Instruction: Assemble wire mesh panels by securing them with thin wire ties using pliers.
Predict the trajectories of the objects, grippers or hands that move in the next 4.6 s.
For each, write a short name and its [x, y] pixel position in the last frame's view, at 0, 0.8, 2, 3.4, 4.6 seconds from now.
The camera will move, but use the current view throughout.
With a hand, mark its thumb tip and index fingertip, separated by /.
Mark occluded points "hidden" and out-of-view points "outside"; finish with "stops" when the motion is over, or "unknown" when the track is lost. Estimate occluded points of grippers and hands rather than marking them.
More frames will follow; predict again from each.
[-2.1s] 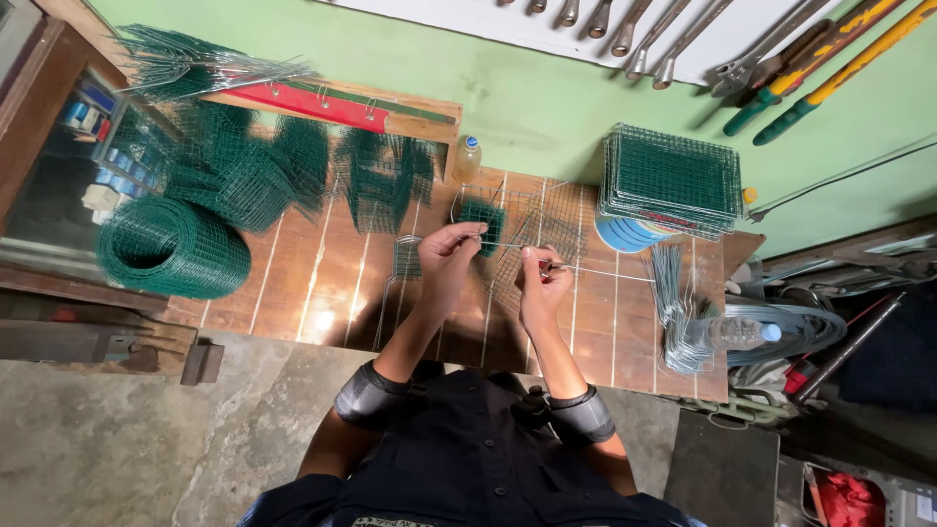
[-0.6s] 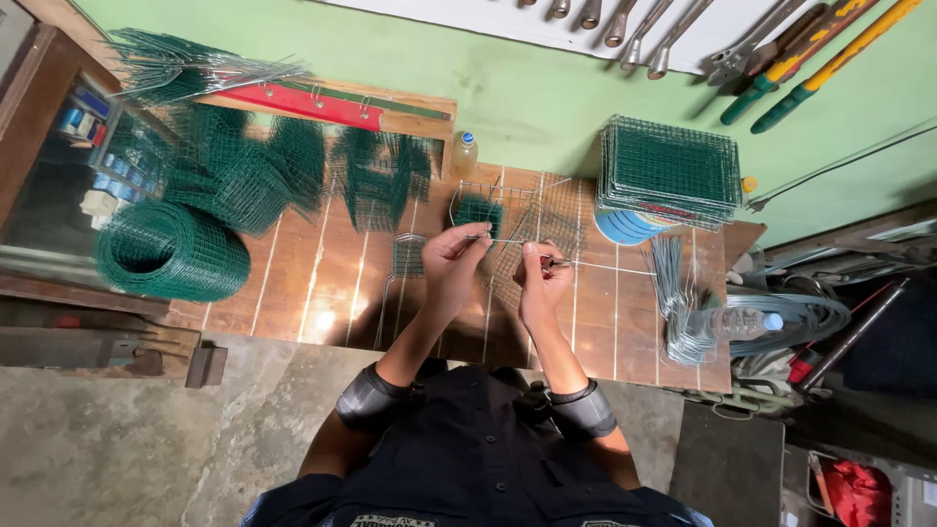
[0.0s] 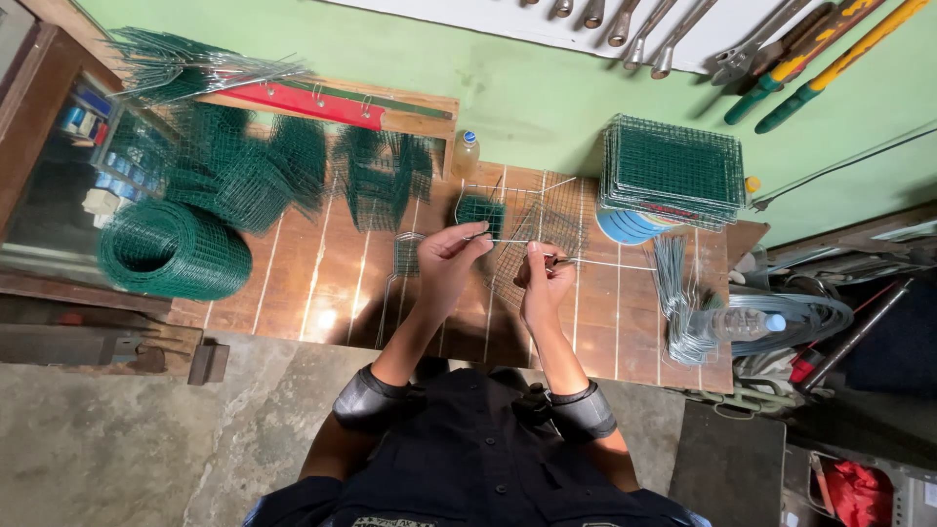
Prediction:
red-handled pliers: [555, 262] [544, 260] [543, 265] [546, 266] [581, 275]
bent wire frame with mesh attached: [499, 215] [491, 212] [489, 214] [496, 217] [533, 223]
left hand: [484, 241]/[483, 224] [496, 254]/[494, 220] [494, 245]/[490, 225] [505, 256]/[502, 222] [547, 248]/[542, 239]
right hand: [533, 245]/[531, 254] [523, 246]/[521, 256] [520, 249]/[515, 257] [526, 250]/[523, 267] [561, 258]/[555, 267]

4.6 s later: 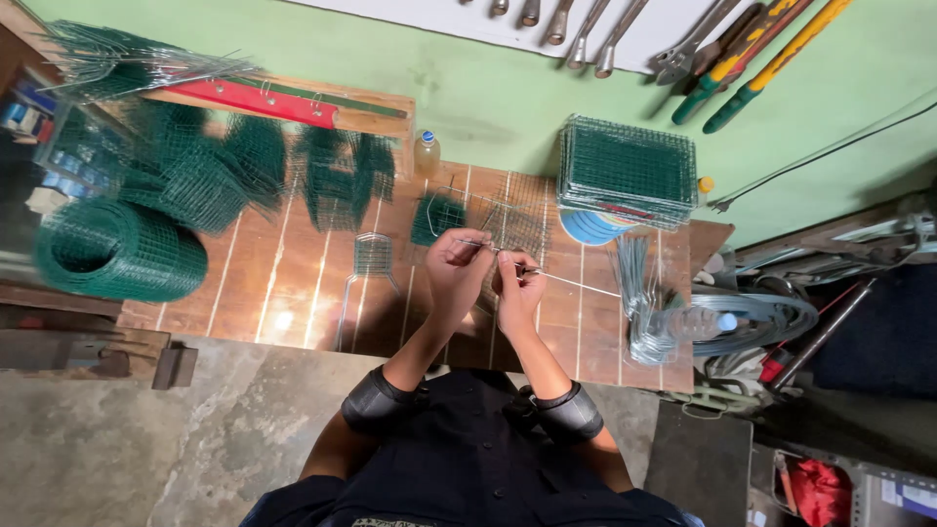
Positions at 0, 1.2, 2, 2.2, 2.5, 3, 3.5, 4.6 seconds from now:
red-handled pliers: [524, 272] [624, 263] [610, 263] [602, 260] [590, 252] [550, 239] [457, 262] [398, 273]
bent wire frame with mesh attached: [474, 221] [565, 218] [553, 222] [545, 218] [536, 211] [482, 205] [417, 194] [374, 248]
left hand: [488, 245]/[483, 237] [551, 222]/[540, 198] [536, 227]/[527, 201] [528, 222]/[520, 196] [508, 213]/[498, 187] [449, 207]/[442, 180] [397, 206]/[390, 195] [349, 282]/[349, 265]
right hand: [504, 256]/[499, 264] [613, 247]/[611, 256] [602, 244]/[601, 253] [593, 243]/[593, 253] [579, 233]/[577, 246] [533, 222]/[533, 246] [445, 262]/[438, 258] [396, 276]/[399, 274]

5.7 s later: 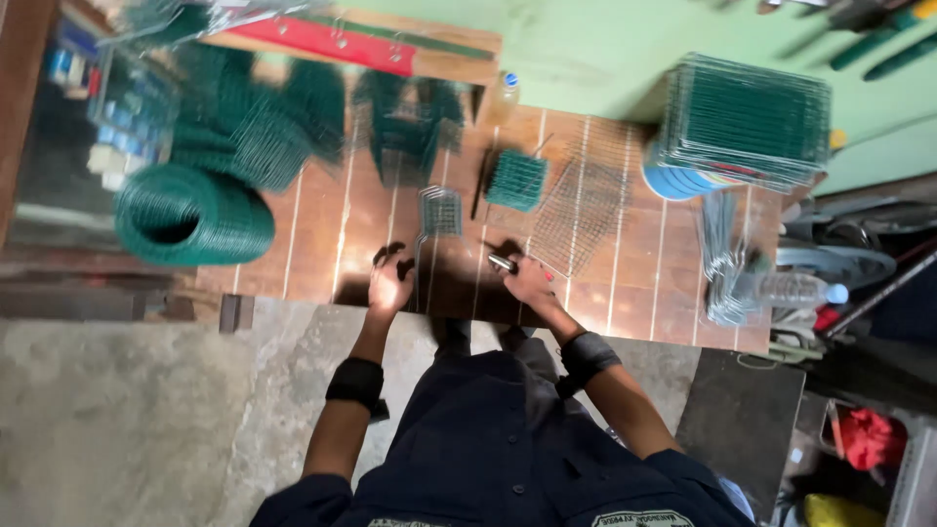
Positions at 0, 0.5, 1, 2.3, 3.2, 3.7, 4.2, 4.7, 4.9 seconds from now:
red-handled pliers: [507, 265] [642, 290] [760, 303] [795, 335] [821, 348] [725, 297] [625, 195] [626, 179] [626, 174]
bare bent wire frame: hidden hidden hidden [771, 316] [802, 321] [682, 283] [577, 241] [566, 233] [567, 234]
left hand: [409, 271]/[408, 255] [512, 314]/[508, 296] [618, 322]/[619, 304] [756, 328]/[761, 319] [770, 325]/[772, 286] [653, 284]/[657, 251] [544, 243]/[542, 213] [533, 233]/[531, 202] [536, 232]/[534, 202]
right hand: [500, 269]/[507, 265] [642, 297]/[637, 292] [757, 305]/[753, 297] [788, 339]/[789, 330] [804, 353]/[803, 344] [714, 308]/[713, 275] [605, 210]/[635, 156] [607, 196]/[626, 144] [601, 190]/[623, 141]

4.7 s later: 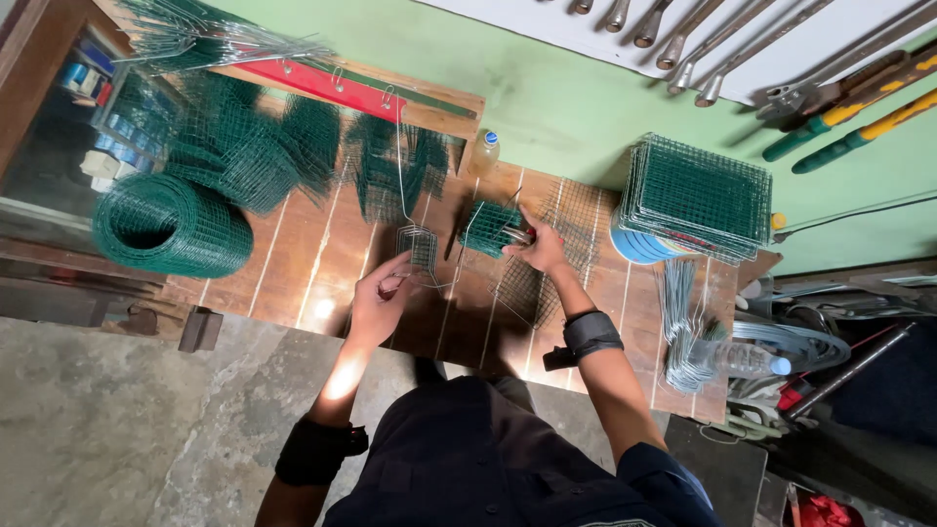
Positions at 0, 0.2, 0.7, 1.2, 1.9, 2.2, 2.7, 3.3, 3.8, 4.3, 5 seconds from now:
red-handled pliers: [521, 236] [521, 231] [531, 221] [529, 219] [514, 215] [513, 221] [527, 209] [535, 206] [532, 208] [529, 210] [516, 221]
left hand: [411, 282]/[410, 253] [415, 282]/[414, 254] [418, 287]/[415, 258] [416, 289]/[413, 261] [404, 299]/[400, 273] [404, 300]/[401, 273] [404, 302]/[399, 275] [412, 299]/[407, 271] stops
right hand: [504, 251]/[521, 204] [498, 245]/[517, 201] [511, 228]/[533, 192] [513, 214]/[522, 205] [508, 229]/[517, 196] [508, 228]/[516, 193] [516, 214]/[513, 201] [521, 209]/[517, 200] [516, 215]/[519, 197] [513, 210]/[519, 198] [497, 244]/[516, 192]

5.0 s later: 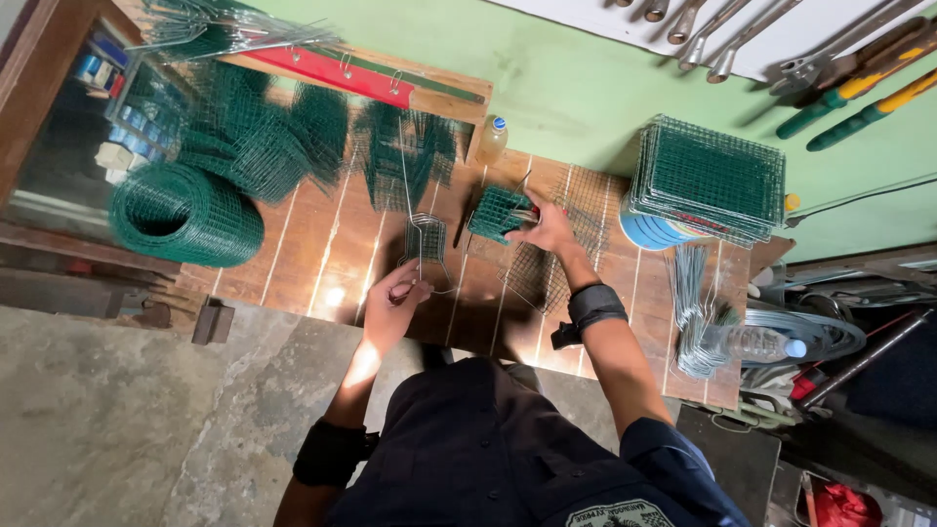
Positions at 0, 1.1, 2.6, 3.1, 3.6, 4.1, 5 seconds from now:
red-handled pliers: [527, 217] [525, 214] [525, 220] [537, 222] [537, 219] [551, 216] [560, 246]
bare bent wire frame: [452, 288] [448, 287] [449, 293] [454, 295] [453, 297] [456, 298] [478, 244]
left hand: [423, 287]/[418, 262] [419, 288]/[414, 261] [417, 296]/[413, 270] [426, 297]/[422, 270] [423, 299]/[418, 272] [423, 297]/[417, 270] [484, 245]/[487, 232]
right hand: [508, 239]/[527, 187] [509, 220]/[526, 218] [514, 226]/[528, 217] [516, 221]/[527, 229] [524, 210]/[522, 223] [539, 204]/[535, 213] [541, 243]/[535, 249]

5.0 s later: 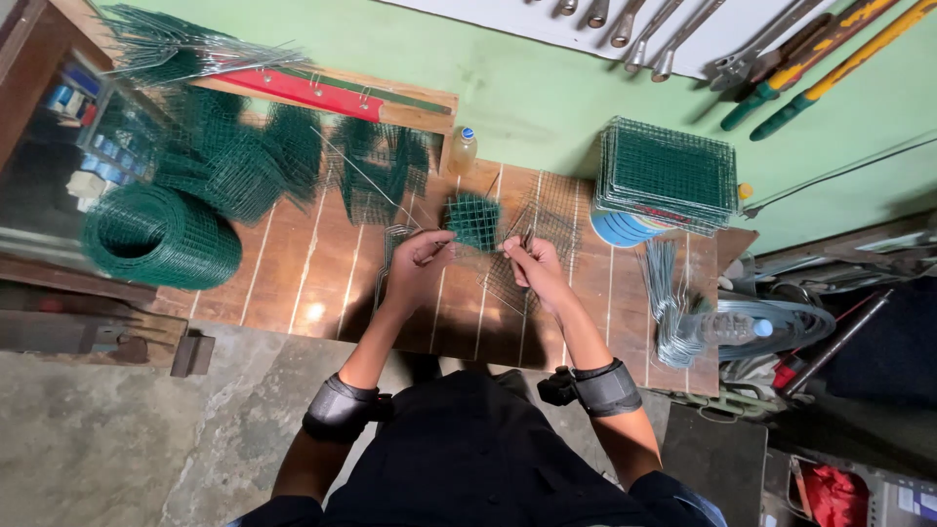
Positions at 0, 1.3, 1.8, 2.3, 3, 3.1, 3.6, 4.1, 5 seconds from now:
red-handled pliers: [527, 247] [539, 274] [606, 279] [622, 307] [615, 260] [610, 258] [588, 292] [568, 279] [569, 259]
bare bent wire frame: [447, 249] [488, 255] [488, 264] [492, 272] [531, 276] [536, 280] [509, 262] [511, 254] [507, 271]
small green mesh square: [476, 222] [514, 240] [574, 259] [597, 297] [567, 278] [562, 279] [559, 262] [539, 256] [525, 239]
left hand: [452, 249]/[454, 237] [517, 269]/[508, 260] [503, 265]/[498, 261] [511, 277]/[503, 258] [542, 297]/[548, 279] [542, 303]/[551, 287] [519, 268]/[514, 240] [509, 259]/[524, 246] [494, 252]/[465, 202]
right hand: [508, 245]/[503, 252] [512, 283]/[522, 256] [585, 270]/[587, 279] [601, 294]/[616, 302] [589, 292]/[575, 264] [584, 297]/[572, 266] [570, 299]/[571, 298] [546, 285]/[538, 282] [555, 253]/[556, 248]

